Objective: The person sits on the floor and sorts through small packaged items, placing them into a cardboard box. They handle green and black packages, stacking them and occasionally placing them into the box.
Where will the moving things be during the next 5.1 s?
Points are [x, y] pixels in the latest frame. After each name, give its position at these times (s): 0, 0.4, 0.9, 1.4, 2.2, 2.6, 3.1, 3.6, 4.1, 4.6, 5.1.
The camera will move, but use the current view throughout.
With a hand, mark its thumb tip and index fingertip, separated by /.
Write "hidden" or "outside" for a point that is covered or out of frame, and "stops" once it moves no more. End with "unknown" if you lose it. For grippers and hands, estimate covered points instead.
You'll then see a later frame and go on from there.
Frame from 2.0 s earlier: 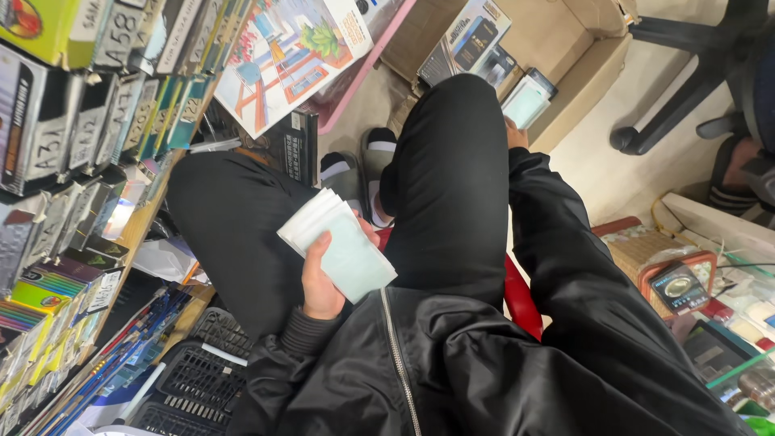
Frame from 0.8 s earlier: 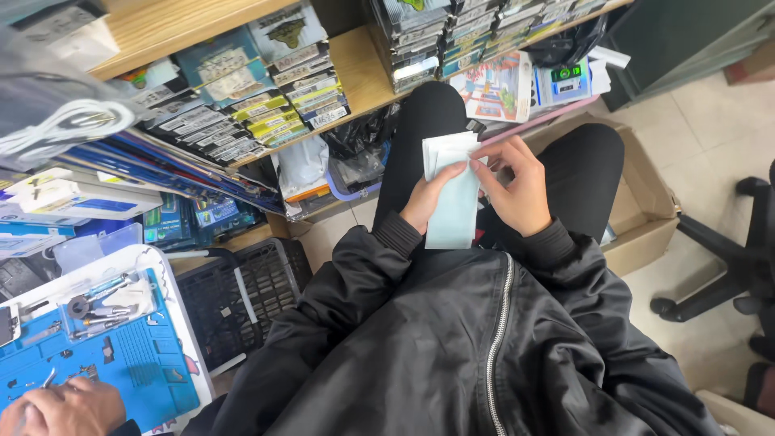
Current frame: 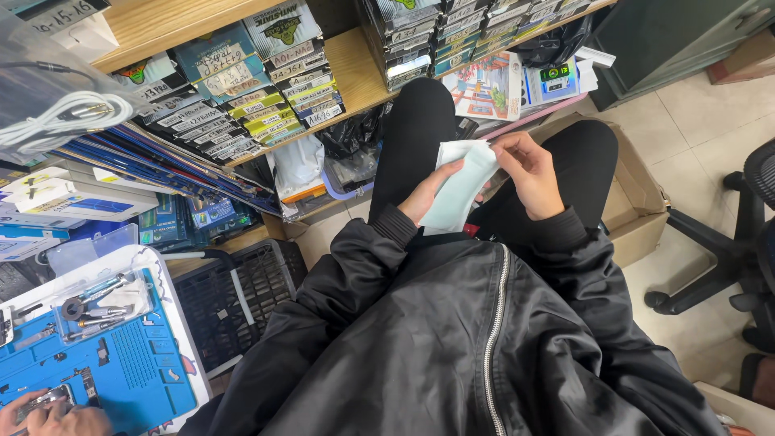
stack of white sleeves: [458, 184] [458, 187] [459, 191] [454, 187] [445, 197] [432, 186] [436, 190] [443, 192] [440, 192] [447, 194] [451, 181]
green screen protector: hidden hidden [494, 151] [562, 134] [476, 160] [454, 142] [456, 143] [466, 150] [460, 144] [474, 151] [558, 117]
translucent white sleeve: [460, 188] [462, 191] [466, 192] [461, 185] [448, 211] [439, 203] [440, 204] [447, 210] [444, 206] [449, 211] [460, 182]
left hand: [465, 161]/[485, 168] [465, 159]/[491, 178] [466, 163]/[490, 182] [453, 154]/[484, 169] [455, 153]/[484, 164] [434, 136]/[455, 144] [441, 135]/[466, 147] [442, 145]/[475, 153] [437, 137]/[463, 146] [451, 142]/[476, 154] [464, 157]/[480, 164]
right hand: [495, 149]/[493, 150] [492, 157]/[493, 153] [507, 140]/[506, 140] [603, 117]/[606, 122] [479, 164]/[485, 125] [438, 208]/[429, 173] [453, 199]/[443, 163] [488, 170]/[478, 140] [472, 181]/[460, 153] [489, 156]/[500, 135] [573, 132]/[583, 133]

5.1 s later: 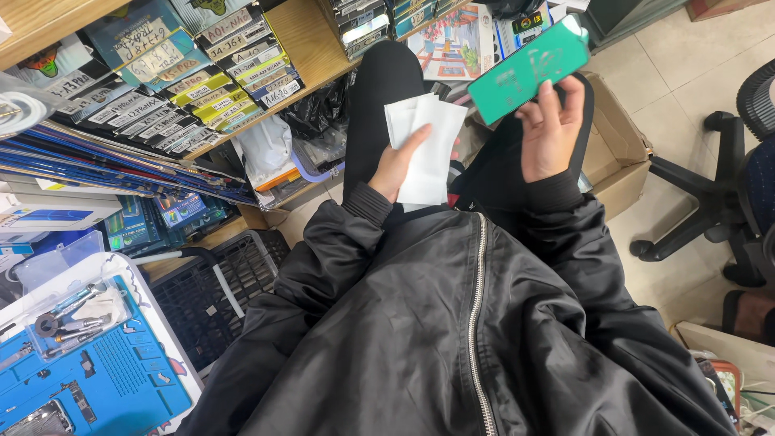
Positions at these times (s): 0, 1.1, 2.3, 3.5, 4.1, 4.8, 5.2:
stack of white sleeves: [421, 153] [426, 153] [412, 144] [431, 153] [433, 154] stops
green screen protector: [528, 73] [490, 88] hidden hidden hidden hidden hidden
translucent white sleeve: [431, 153] [440, 160] [477, 117] hidden hidden hidden hidden
translucent white sleeve: hidden hidden [413, 146] [433, 155] [435, 153] [436, 154] [441, 159]
left hand: [431, 126]/[450, 131] [438, 136]/[442, 122] [413, 119]/[418, 111] [455, 124]/[452, 123] [428, 122]/[441, 122] [423, 124]/[448, 124] [436, 132]/[463, 142]
right hand: [545, 87]/[555, 87] [505, 100]/[515, 97] [506, 99]/[525, 74] [454, 121]/[462, 117] [464, 119]/[465, 114] [473, 119]/[473, 120] [478, 118]/[474, 124]

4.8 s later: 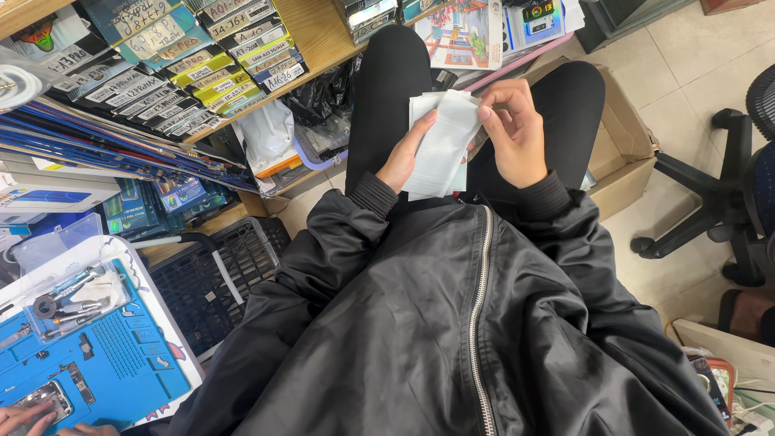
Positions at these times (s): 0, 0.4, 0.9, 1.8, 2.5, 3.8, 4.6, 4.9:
stack of white sleeves: [440, 143] [444, 145] [444, 146] [447, 153] [435, 166] [420, 154] [418, 153] [429, 166]
black screen protector with gold print: hidden hidden hidden [502, 96] [462, 129] [436, 111] [430, 107] [445, 121]
translucent white sleeve: [443, 143] [448, 148] [448, 150] [452, 155] [433, 183] [423, 176] [420, 175] [426, 185]
left hand: [431, 112]/[456, 113] [444, 120]/[471, 132] [451, 127]/[473, 133] [448, 125]/[477, 139] [436, 104]/[471, 121] [411, 103]/[434, 93] [406, 98]/[443, 89] [424, 108]/[461, 109]
right hand: [483, 107]/[483, 109] [487, 107]/[483, 114] [474, 118]/[470, 122] [531, 84]/[537, 78] [499, 96]/[496, 98] [435, 158]/[427, 112] [440, 158]/[427, 114] [475, 131]/[472, 80]

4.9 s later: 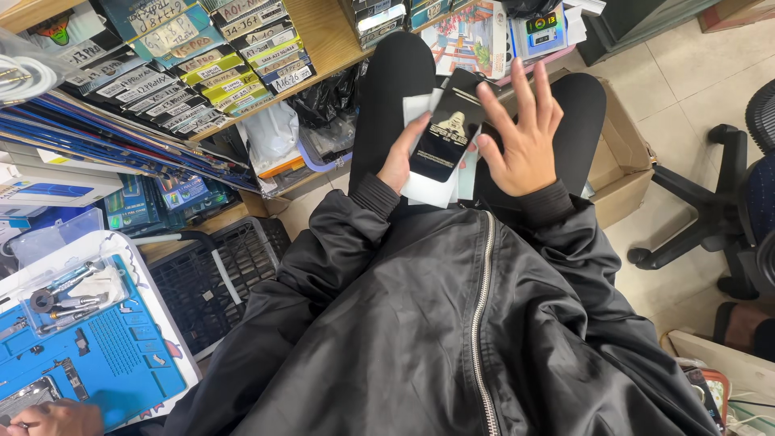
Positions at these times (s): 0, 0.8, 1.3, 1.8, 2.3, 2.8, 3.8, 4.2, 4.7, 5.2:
stack of white sleeves: [434, 170] [434, 170] [436, 167] [416, 152] [430, 164] [427, 163] [448, 156] [447, 154] [446, 153] [440, 144]
black screen protector with gold print: [451, 126] [454, 135] [457, 134] [414, 101] [445, 119] [443, 118] [553, 74] [545, 75] [527, 90] [561, 73]
translucent white sleeve: [430, 189] [431, 192] [431, 193] [418, 171] [429, 183] [428, 182] [453, 157] [452, 156] [454, 155] [454, 168]
left hand: [430, 113]/[467, 115] [435, 119]/[457, 116] [438, 122]/[458, 114] [382, 95]/[408, 92] [431, 117]/[444, 101] [414, 111]/[428, 105] [442, 124]/[478, 136] [447, 129]/[473, 134] [448, 128]/[471, 129] [459, 143]/[461, 122]
right hand: [480, 136]/[479, 86] [456, 143]/[463, 93] [452, 147]/[460, 96] [415, 187]/[404, 150] [456, 147]/[462, 94] [460, 140]/[469, 110] [587, 86]/[590, 97] [583, 87]/[585, 100] [563, 90]/[568, 106] [599, 82]/[599, 100]

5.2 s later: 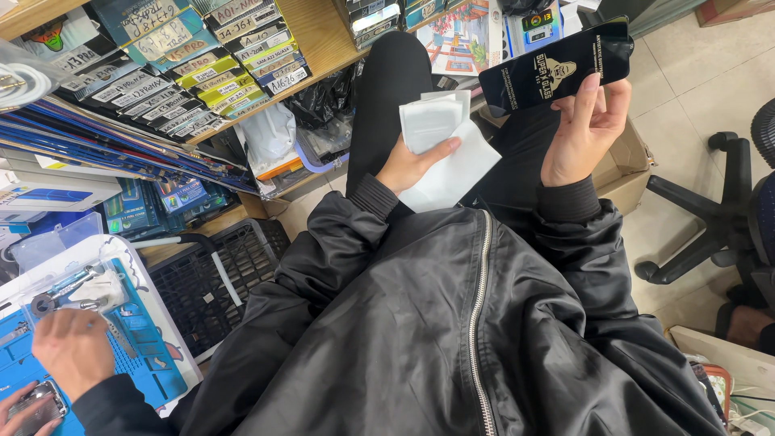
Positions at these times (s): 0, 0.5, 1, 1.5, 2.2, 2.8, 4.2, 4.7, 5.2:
stack of white sleeves: [436, 143] [422, 125] [420, 123] [424, 126] [407, 110] [447, 156] [445, 128] [461, 133] [469, 131]
black screen protector with gold print: [555, 70] [543, 81] [515, 96] [489, 107] hidden hidden hidden hidden hidden
translucent white sleeve: [451, 167] [450, 159] [449, 154] [451, 158] [452, 145] [460, 116] [631, 68] [568, 204] [559, 205]
left hand: [455, 142]/[456, 121] [453, 136]/[447, 111] [444, 126]/[441, 108] [448, 132]/[444, 107] [440, 118]/[428, 98] [486, 154]/[483, 136] [462, 118]/[465, 131] [476, 128]/[482, 140] [478, 129]/[483, 138]
right hand: [593, 78]/[594, 97] [585, 88]/[584, 103] [548, 90]/[558, 112] [504, 107]/[515, 73] [459, 134]/[480, 89] [477, 127]/[458, 144] [631, 75]/[655, 63] [575, 207]/[590, 204] [565, 214]/[581, 209]

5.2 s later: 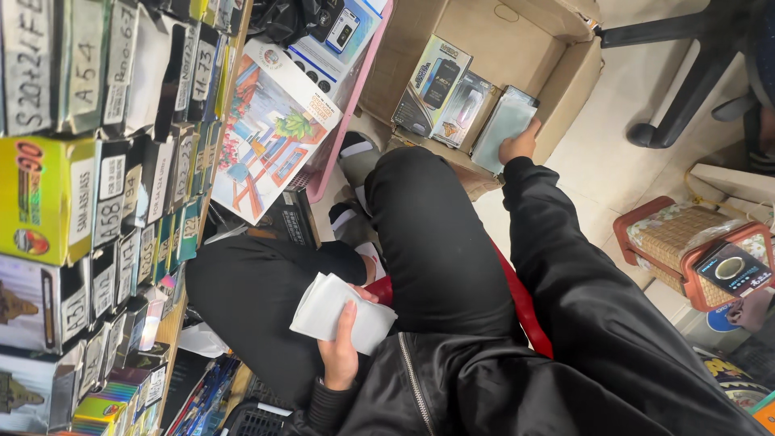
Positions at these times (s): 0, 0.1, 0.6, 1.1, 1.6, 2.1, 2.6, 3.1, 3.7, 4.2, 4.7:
stack of white sleeves: [343, 314] [341, 313] [343, 311] [333, 348] [313, 413] [321, 391] [321, 403] [325, 400] [332, 394] [341, 415] [342, 417]
black screen protector with gold print: hidden hidden hidden hidden hidden hidden hidden hidden hidden [350, 331] [359, 292]
left hand: [350, 301]/[363, 296] [349, 301]/[365, 298] [344, 302]/[358, 291] [325, 336]/[339, 299] [273, 417]/[324, 386] [281, 391]/[315, 330] [296, 401]/[345, 367] [298, 409]/[352, 365] [319, 432]/[359, 381] [326, 423]/[368, 391] [322, 428]/[368, 390]
right hand: [516, 140]/[531, 118] [513, 142]/[535, 112] [491, 152]/[491, 122] [510, 71]/[508, 49] [318, 399]/[300, 396] [326, 397]/[310, 400] [326, 392]/[314, 403] [333, 387]/[330, 382] [342, 357]/[344, 349] [353, 328]/[352, 322] [379, 282]/[381, 281]

